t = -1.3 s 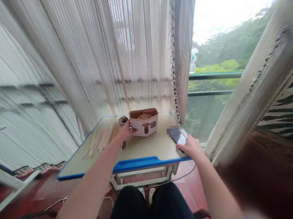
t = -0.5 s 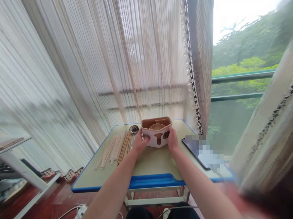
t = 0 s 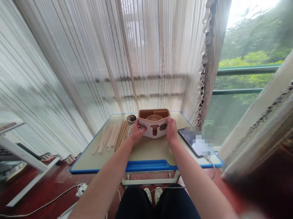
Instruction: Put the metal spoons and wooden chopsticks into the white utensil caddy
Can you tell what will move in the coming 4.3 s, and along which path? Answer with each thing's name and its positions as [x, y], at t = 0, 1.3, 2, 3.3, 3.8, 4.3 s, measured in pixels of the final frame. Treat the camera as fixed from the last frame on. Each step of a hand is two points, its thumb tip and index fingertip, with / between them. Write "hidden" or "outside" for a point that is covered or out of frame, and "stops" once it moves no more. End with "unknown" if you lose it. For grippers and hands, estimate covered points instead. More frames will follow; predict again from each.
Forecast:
left hand: [146, 128]/[144, 118] [130, 118]/[133, 117] [119, 117]/[125, 120] [117, 121]/[124, 124] [112, 123]/[122, 124] [114, 123]/[119, 124]
right hand: [170, 118]/[167, 118] [173, 122]/[173, 118] [132, 134]/[132, 130] [129, 134]/[131, 130] [129, 134]/[133, 130] [131, 136]/[133, 130]

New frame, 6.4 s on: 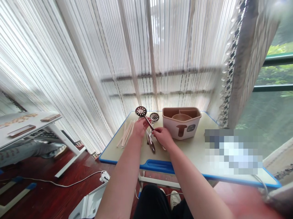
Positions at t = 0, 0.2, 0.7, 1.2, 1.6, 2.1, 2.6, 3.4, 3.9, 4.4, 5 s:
slotted metal spoon: [146, 120] [147, 118] [149, 112] [182, 100] [208, 81] [199, 94] [199, 103] [207, 109] [209, 107] stops
slotted metal spoon: [149, 137] [149, 137] [149, 137] [149, 137] [149, 137] [149, 137] [149, 137] [149, 137] [149, 137] [146, 129] [146, 129]
left hand: [147, 118]/[147, 117] [146, 117]/[146, 115] [149, 111]/[149, 110] [194, 92]/[189, 93] [229, 65]/[218, 68] [216, 84]/[208, 85] [209, 102]/[205, 102] [215, 110]/[215, 111] [179, 99]/[176, 96] [137, 113]/[138, 115] [134, 116]/[137, 116]
right hand: [154, 131]/[152, 133] [155, 129]/[153, 131] [153, 126]/[152, 131] [185, 124]/[182, 119] [208, 102]/[200, 100] [197, 109]/[195, 108] [214, 113]/[212, 109] [220, 115]/[210, 116] [218, 122]/[213, 125] [150, 136]/[151, 135] [150, 141]/[151, 139]

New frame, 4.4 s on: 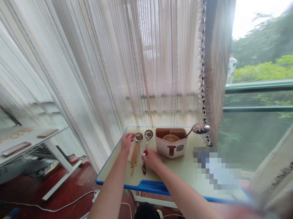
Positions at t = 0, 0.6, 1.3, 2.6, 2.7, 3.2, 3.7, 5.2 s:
slotted metal spoon: [141, 148] [141, 148] [142, 143] [146, 130] [149, 128] [172, 112] [189, 115] [192, 130]
left hand: [133, 133]/[134, 134] [130, 135]/[132, 135] [137, 138]/[137, 138] [146, 127]/[146, 125] [150, 127]/[150, 124] [175, 111]/[174, 108] [194, 111]/[193, 108] [192, 133]/[194, 130]
right hand: [144, 155]/[145, 154] [144, 159]/[145, 157] [145, 156]/[145, 156] [150, 148]/[149, 138] [152, 148]/[151, 137] [171, 136]/[171, 124] [187, 132]/[187, 124] [181, 144]/[187, 138]

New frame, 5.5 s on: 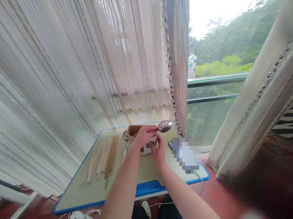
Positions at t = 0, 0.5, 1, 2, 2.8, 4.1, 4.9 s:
slotted metal spoon: [126, 145] [126, 145] [117, 158] [100, 182] [109, 178] [106, 183] [124, 146]
left hand: [159, 132]/[160, 129] [140, 130]/[142, 126] [126, 135]/[129, 133] [104, 161]/[111, 155] [111, 154]/[118, 154] [118, 156]/[116, 149] [132, 131]/[127, 123]
right hand: [152, 143]/[157, 135] [154, 141]/[158, 134] [155, 141]/[157, 135] [122, 174]/[123, 170] [130, 169]/[130, 169] [127, 171]/[123, 170] [141, 150]/[136, 146]

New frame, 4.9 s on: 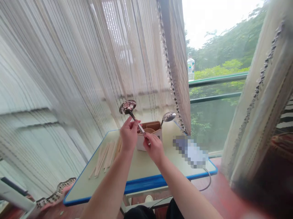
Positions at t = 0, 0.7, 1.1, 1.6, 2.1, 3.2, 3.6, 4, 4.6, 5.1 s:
slotted metal spoon: [135, 119] [158, 105] [157, 105] [158, 107] [159, 111] [165, 120] stops
left hand: [139, 121]/[134, 115] [159, 107]/[158, 102] [158, 108]/[158, 104] [160, 111]/[159, 107] [162, 114]/[161, 112] [166, 123]/[165, 125] [164, 127]/[165, 118] [136, 126]/[134, 121] [126, 147]/[122, 149] [124, 149]/[123, 150]
right hand: [147, 140]/[143, 136] [160, 127]/[159, 121] [158, 126]/[157, 120] [159, 126]/[157, 121] [169, 125]/[170, 125] [167, 126]/[167, 127] [168, 125]/[168, 126] [157, 137]/[156, 134] [133, 155]/[130, 156] [133, 155]/[132, 157]

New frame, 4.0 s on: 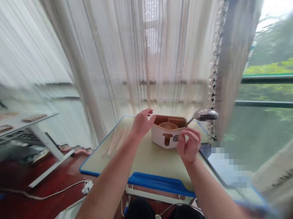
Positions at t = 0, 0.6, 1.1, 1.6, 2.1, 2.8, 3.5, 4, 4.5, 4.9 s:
wooden chopstick: hidden [132, 144] [133, 144] [133, 141] [136, 123] [131, 122] [141, 111] [189, 94] [174, 93] [168, 99]
left hand: [155, 116]/[154, 110] [139, 136]/[134, 136] [137, 138]/[135, 138] [134, 137]/[133, 137] [136, 125]/[135, 122] [133, 125]/[133, 122] [143, 112]/[142, 111] [194, 88]/[191, 87] [178, 92]/[177, 92] [172, 94]/[171, 95]
right hand: [180, 135]/[181, 131] [146, 147]/[142, 146] [146, 147]/[144, 149] [146, 148]/[144, 149] [147, 145]/[145, 147] [147, 146]/[148, 152] [159, 135]/[156, 140] [185, 125]/[182, 121] [182, 123]/[181, 118] [183, 79]/[180, 77]

